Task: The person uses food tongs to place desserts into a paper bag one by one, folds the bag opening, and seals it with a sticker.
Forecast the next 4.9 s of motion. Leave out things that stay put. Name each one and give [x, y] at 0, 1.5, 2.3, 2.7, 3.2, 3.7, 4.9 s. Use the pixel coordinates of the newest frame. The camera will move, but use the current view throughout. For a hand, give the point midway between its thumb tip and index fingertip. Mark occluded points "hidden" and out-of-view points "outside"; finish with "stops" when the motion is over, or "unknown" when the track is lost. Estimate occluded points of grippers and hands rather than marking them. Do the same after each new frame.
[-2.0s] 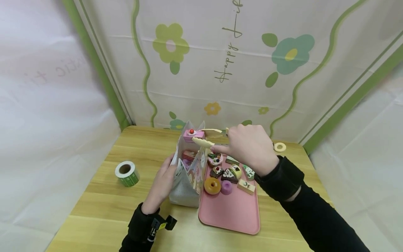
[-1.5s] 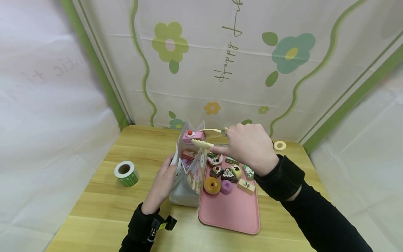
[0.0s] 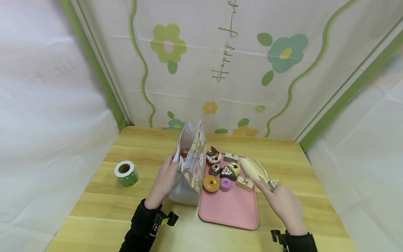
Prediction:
cream food tongs: [264, 180] [261, 193] [254, 197] [255, 198] [255, 197] [256, 197] [257, 191]
yellow rectangular cake slice: [244, 183] [244, 183] [244, 183] [243, 182] [244, 181] [245, 180] [244, 168]
right hand: [266, 192] [266, 205] [257, 213] [256, 211] [256, 210] [257, 210] [257, 203]

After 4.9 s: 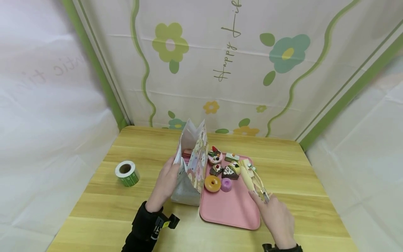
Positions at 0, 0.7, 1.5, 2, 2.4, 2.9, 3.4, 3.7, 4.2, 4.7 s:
cream food tongs: [259, 191] [251, 178] [243, 170] [233, 159] [215, 147] [212, 146] [214, 146] [214, 147] [215, 146] [239, 161]
yellow rectangular cake slice: [247, 168] [238, 153] [228, 146] [218, 135] [196, 126] [193, 129] [195, 133] [194, 137] hidden hidden
right hand: [260, 203] [253, 191] [246, 184] [235, 168] [219, 162] [215, 160] [217, 162] [218, 162] [219, 162] [243, 176]

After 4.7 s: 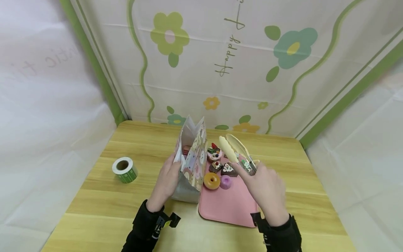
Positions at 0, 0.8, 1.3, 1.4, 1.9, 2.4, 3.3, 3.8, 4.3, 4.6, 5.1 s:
cream food tongs: [241, 160] [242, 188] [245, 192] stops
right hand: [245, 176] [243, 200] [247, 207] [248, 207] [247, 209] [246, 210] [244, 209] [243, 208] [242, 210] [242, 210] [245, 207]

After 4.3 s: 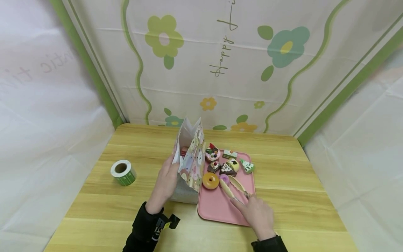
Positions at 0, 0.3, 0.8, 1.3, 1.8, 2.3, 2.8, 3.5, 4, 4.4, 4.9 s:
cream food tongs: [240, 195] [241, 195] [242, 194] [243, 192] [244, 190] [244, 187] [245, 181] [241, 170] [232, 161] [217, 151] [211, 147]
small purple donut: [224, 181] [224, 180] [225, 179] [227, 175] [227, 172] [227, 167] [226, 160] [220, 146] [211, 137] [193, 129] [186, 131]
right hand: [241, 209] [241, 209] [243, 206] [244, 206] [246, 204] [247, 202] [247, 195] [243, 182] [235, 172] [221, 165] [215, 160]

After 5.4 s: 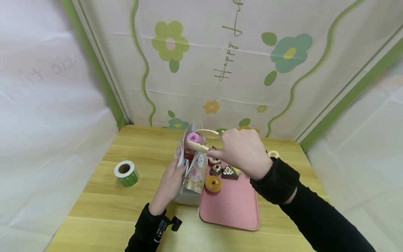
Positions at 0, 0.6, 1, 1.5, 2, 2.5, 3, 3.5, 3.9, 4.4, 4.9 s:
cream food tongs: [215, 142] [211, 139] [209, 143] [220, 142] [246, 161] [238, 198] [234, 202] [232, 201] [230, 202] [233, 200] [236, 199]
small purple donut: [194, 139] [194, 141] [186, 155] stops
orange glazed donut: [213, 184] [213, 184] [213, 184] [213, 184] [213, 184] [213, 184] [213, 184] [213, 184] [214, 184] [217, 180] [221, 178]
left hand: [182, 160] [184, 165] [185, 165] [173, 162] [169, 159] [165, 161] [168, 164] stops
right hand: [221, 155] [213, 152] [215, 155] [225, 153] [251, 175] [239, 210] [236, 212] [233, 211] [231, 212] [233, 211] [238, 209]

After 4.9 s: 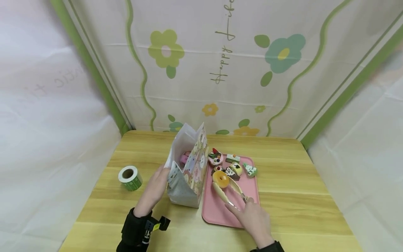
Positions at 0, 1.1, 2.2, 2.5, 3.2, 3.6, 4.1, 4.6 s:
cream food tongs: [236, 200] [244, 188] [243, 173] [233, 162] [206, 152] [210, 152] stops
orange glazed donut: [220, 179] [228, 166] [226, 144] [214, 133] [182, 131] [185, 134] [186, 135] [188, 140]
right hand: [238, 210] [245, 200] [244, 183] [235, 173] [208, 164] [213, 163] [216, 164] [217, 164]

